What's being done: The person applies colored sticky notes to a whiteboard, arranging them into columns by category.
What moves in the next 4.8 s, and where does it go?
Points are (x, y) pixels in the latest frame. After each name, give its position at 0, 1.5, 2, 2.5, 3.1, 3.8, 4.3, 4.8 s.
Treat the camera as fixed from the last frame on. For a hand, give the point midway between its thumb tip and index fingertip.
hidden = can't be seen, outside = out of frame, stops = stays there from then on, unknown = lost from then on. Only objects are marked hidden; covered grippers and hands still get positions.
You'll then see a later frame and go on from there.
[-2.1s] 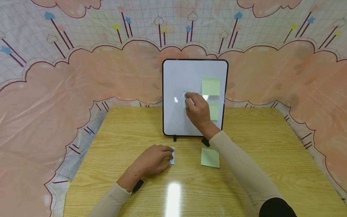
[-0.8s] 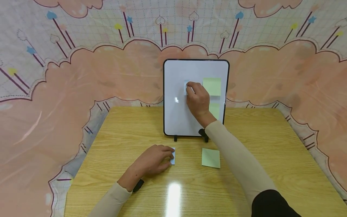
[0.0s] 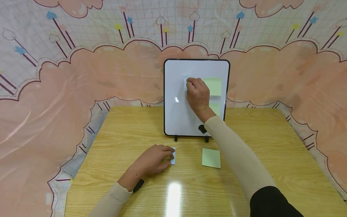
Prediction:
right hand: (186, 84) (185, 84) (185, 84) (185, 85) (185, 86) (183, 89) (182, 92) (183, 93)

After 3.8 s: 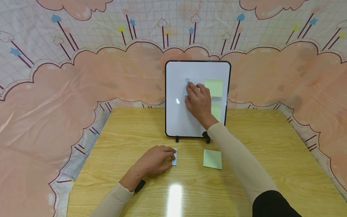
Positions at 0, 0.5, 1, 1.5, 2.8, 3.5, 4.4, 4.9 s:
left hand: (170, 162) (170, 162) (171, 155) (173, 137) (181, 98) (186, 92) (190, 89) unknown

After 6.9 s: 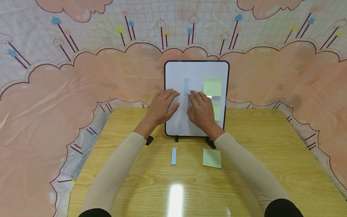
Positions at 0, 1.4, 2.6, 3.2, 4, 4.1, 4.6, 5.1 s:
left hand: (176, 99) (172, 126) (170, 143) (169, 153) (168, 156) stops
right hand: (185, 100) (182, 122) (176, 140) (173, 150) (170, 159) stops

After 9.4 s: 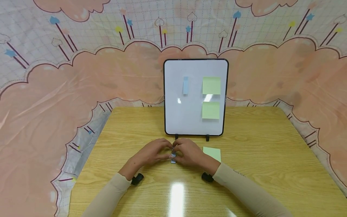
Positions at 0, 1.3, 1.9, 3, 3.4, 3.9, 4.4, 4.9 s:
narrow blue sticky note: (173, 151) (174, 150) (174, 150) (174, 143) (177, 137) (180, 126) (183, 119) (183, 115)
left hand: (169, 152) (168, 158) (170, 161) stops
right hand: (169, 157) (169, 151) (169, 150) (171, 142) (174, 137) (177, 128) (180, 120) (181, 115)

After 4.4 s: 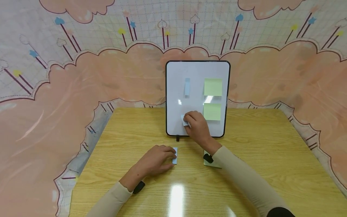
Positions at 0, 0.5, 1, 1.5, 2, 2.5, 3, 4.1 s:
narrow blue sticky note: (184, 121) (185, 116) (185, 113) stops
right hand: (182, 121) (182, 116) (183, 113) stops

